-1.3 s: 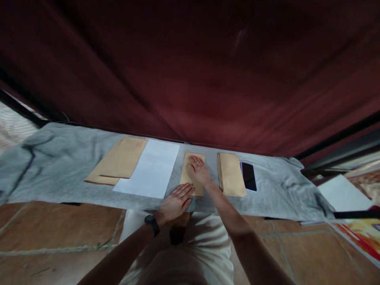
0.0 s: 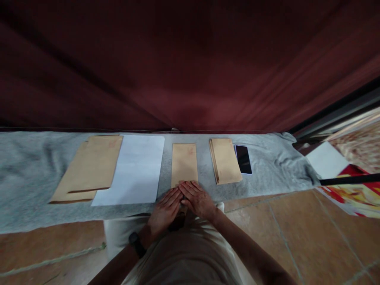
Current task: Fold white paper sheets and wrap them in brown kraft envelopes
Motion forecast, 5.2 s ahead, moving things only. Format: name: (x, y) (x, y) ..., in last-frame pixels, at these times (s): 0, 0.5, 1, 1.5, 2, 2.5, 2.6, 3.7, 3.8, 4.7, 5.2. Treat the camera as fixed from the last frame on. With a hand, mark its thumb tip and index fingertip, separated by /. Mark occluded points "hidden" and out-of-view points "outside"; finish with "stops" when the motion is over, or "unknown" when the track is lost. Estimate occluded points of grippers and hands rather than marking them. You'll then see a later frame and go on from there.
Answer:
small brown kraft envelope: (184, 165) (184, 165) (184, 165) (184, 165) (184, 165) (184, 165) (184, 165) (184, 165) (185, 166) (188, 152) (181, 167)
left hand: (178, 206)/(185, 195) (179, 184)/(185, 176) (179, 180)/(184, 173) (192, 162)/(195, 152) (194, 171)/(199, 162) (185, 195)/(191, 185) (182, 195)/(188, 186) (177, 184)/(177, 181) (179, 184)/(177, 181) (185, 176)/(184, 176) (178, 186)/(176, 182)
right hand: (182, 203)/(178, 187) (189, 203)/(182, 194) (198, 203)/(191, 192) (198, 202)/(191, 192) (197, 202)/(191, 192) (197, 203)/(191, 192) (197, 203)/(191, 192) (192, 189)/(189, 191) (192, 189)/(189, 190) (202, 171)/(196, 170) (201, 188)/(201, 181)

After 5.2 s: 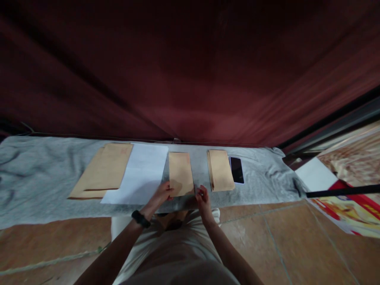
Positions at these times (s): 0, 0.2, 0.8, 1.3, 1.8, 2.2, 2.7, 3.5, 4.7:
left hand: (177, 190)/(176, 187) (176, 190)/(174, 188) (185, 163)/(187, 155) (189, 168)/(192, 159) (190, 178)/(193, 169) (189, 189)/(194, 180) (186, 210)/(189, 204) (186, 209)/(194, 197) (179, 203)/(181, 193)
right hand: (197, 193)/(197, 187) (195, 198)/(189, 191) (193, 201)/(188, 194) (193, 202)/(187, 195) (193, 202)/(188, 195) (194, 201)/(188, 197) (179, 194)/(172, 189) (178, 169)/(179, 159) (192, 185)/(188, 185)

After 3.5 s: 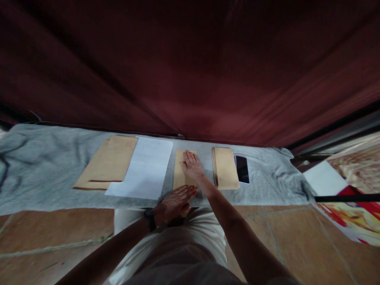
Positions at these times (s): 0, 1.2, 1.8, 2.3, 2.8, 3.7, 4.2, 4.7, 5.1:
left hand: (189, 206)/(198, 194) (183, 199)/(185, 189) unknown
right hand: (182, 164)/(183, 154) (197, 182)/(192, 182) (195, 204)/(178, 208) unknown

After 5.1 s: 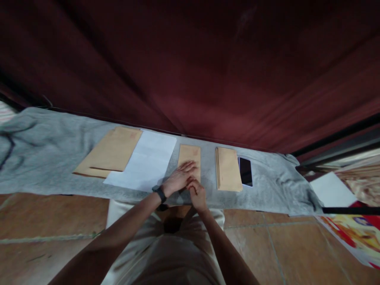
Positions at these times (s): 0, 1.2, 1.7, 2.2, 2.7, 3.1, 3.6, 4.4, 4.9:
right hand: (192, 187)/(188, 190) (173, 195)/(170, 183) (197, 199)/(192, 193) (192, 195)/(186, 187) (193, 196)/(187, 186) (196, 204)/(195, 190) (205, 203)/(202, 191) (194, 197)/(190, 189) (195, 196)/(190, 189)

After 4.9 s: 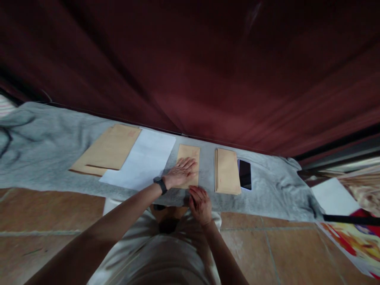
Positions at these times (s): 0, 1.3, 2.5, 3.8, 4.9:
left hand: (194, 174)/(196, 164) (181, 184)/(182, 173) (172, 186)/(181, 175) (184, 200)/(187, 185) (195, 178)/(196, 166)
right hand: (192, 198)/(187, 191) (198, 186)/(201, 175) (199, 186)/(202, 175) (192, 191)/(192, 179) (192, 199)/(190, 188)

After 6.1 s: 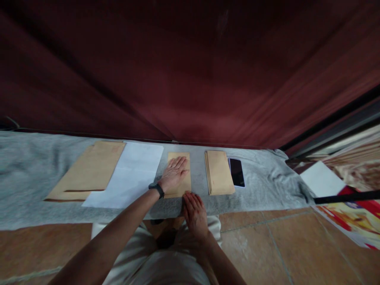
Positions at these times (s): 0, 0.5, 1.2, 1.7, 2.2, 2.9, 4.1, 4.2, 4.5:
left hand: (186, 171)/(187, 161) (187, 173)/(187, 162) (181, 193)/(180, 179) (169, 195)/(169, 182) (172, 194)/(168, 185) unknown
right hand: (187, 207)/(182, 196) (187, 207)/(183, 196) (187, 207)/(183, 196) (187, 207)/(183, 196) (187, 207)/(183, 196) (180, 207)/(175, 197) stops

